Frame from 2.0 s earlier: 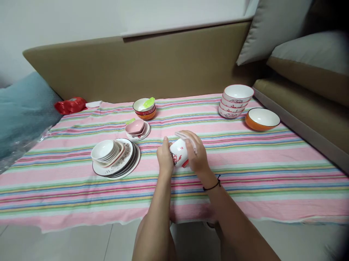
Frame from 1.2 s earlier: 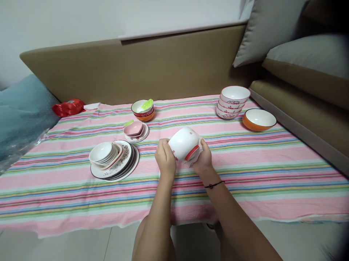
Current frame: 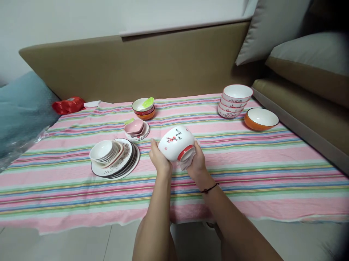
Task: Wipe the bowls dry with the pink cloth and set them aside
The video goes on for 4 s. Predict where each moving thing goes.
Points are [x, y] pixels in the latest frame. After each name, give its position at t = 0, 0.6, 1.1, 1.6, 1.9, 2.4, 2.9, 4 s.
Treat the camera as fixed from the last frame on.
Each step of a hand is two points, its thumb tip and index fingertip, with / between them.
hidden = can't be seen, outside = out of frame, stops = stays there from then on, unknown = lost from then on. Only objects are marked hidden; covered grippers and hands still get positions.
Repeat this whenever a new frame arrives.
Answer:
white bowl with red floral pattern: [177, 144] [177, 150] [178, 147] [188, 145] [179, 151] [181, 148] [183, 145] [179, 151]
pale pink cloth: [188, 159] [189, 140] [193, 141] [199, 155] [190, 141] [193, 155] [198, 143] [192, 139]
left hand: [152, 138]/[159, 149] [162, 136]/[167, 152] [157, 138]/[158, 154] [166, 135]/[176, 141] [166, 136]/[169, 153] [161, 136]/[163, 155] [163, 134]/[171, 145] [160, 138]/[165, 150]
right hand: [195, 141]/[186, 136] [188, 141]/[184, 131] [195, 136]/[186, 131] [202, 138]/[192, 137] [190, 141]/[182, 132] [197, 137]/[187, 133] [201, 138]/[194, 129] [195, 140]/[186, 131]

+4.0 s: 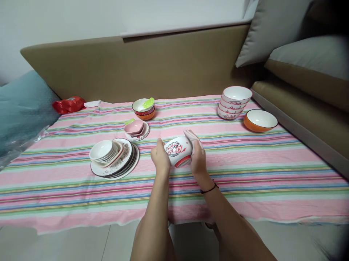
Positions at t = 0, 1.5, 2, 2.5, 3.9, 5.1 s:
pale pink cloth: [192, 139] [191, 157] [181, 148] [189, 158] hidden [191, 138]
left hand: [160, 138]/[165, 151] [163, 137]/[165, 153] [161, 138]/[166, 151] [153, 137]/[157, 150] [157, 139]/[164, 151] [162, 137]/[165, 152]
right hand: [195, 141]/[186, 131] [197, 142]/[189, 135] [179, 151]/[176, 134] [196, 140]/[190, 132] unknown

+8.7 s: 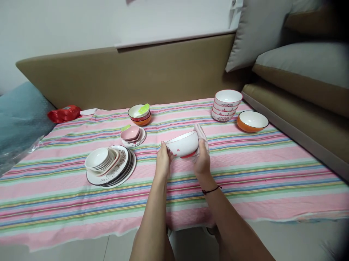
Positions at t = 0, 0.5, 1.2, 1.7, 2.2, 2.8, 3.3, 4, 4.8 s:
white bowl with red floral pattern: [183, 144] [189, 149] [186, 146] [186, 146] [186, 146] [190, 146] [186, 146] [187, 144] [185, 147]
pale pink cloth: [201, 137] [200, 135] [204, 132] [203, 138] [202, 136] [206, 142] [203, 134] [204, 144] [200, 141]
left hand: [163, 140]/[172, 146] [173, 143]/[180, 141] [177, 144]/[178, 142] [171, 141]/[171, 143] [187, 152]/[176, 137] [178, 143]/[179, 144] [184, 146]/[180, 143] [173, 142]/[176, 144] [169, 141]/[173, 145]
right hand: [202, 139]/[198, 129] [206, 139]/[196, 136] [209, 135]/[201, 130] [208, 138]/[202, 132] [209, 138]/[200, 133] [209, 138]/[199, 133] [205, 137]/[200, 128] [207, 138]/[202, 132] unknown

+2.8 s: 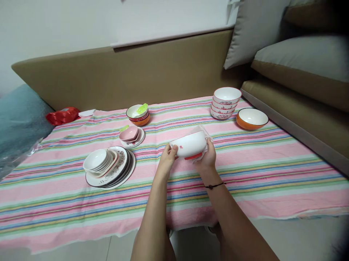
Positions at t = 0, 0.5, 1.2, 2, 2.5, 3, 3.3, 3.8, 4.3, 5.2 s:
white bowl with red floral pattern: [189, 145] [184, 145] [186, 143] [184, 147] [181, 145] [184, 150] [181, 158] [178, 156] [169, 153] [179, 161]
pale pink cloth: [204, 141] [201, 133] [203, 143] [199, 140] [196, 138] [203, 145] [197, 146] [197, 149] [180, 142] [188, 146]
left hand: [176, 143]/[178, 143] [182, 145]/[179, 143] [171, 142]/[175, 143] [167, 141]/[172, 145] [172, 141]/[176, 144] [168, 141]/[173, 140] [157, 140]/[163, 157] [161, 144]/[164, 147] [155, 147]/[157, 150] [166, 143]/[164, 160]

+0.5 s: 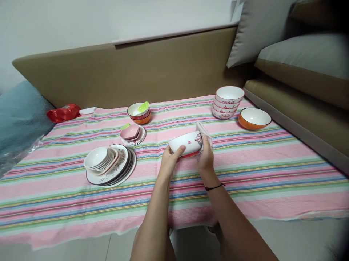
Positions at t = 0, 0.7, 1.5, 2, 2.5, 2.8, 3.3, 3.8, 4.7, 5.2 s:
white bowl with red floral pattern: [186, 144] [188, 142] [185, 146] [183, 144] [186, 149] [183, 158] [179, 155] [170, 151] [180, 161] [180, 158]
pale pink cloth: [203, 132] [204, 143] [201, 139] [198, 137] [205, 144] [198, 145] [198, 149] [182, 141] [190, 145] [198, 144]
left hand: [184, 144]/[180, 142] [173, 140]/[176, 142] [169, 140]/[173, 144] [173, 140]/[177, 143] [170, 139]/[174, 139] [158, 138]/[164, 155] [162, 143]/[165, 146] [156, 146]/[158, 149] [167, 141]/[165, 159] [156, 140]/[160, 157]

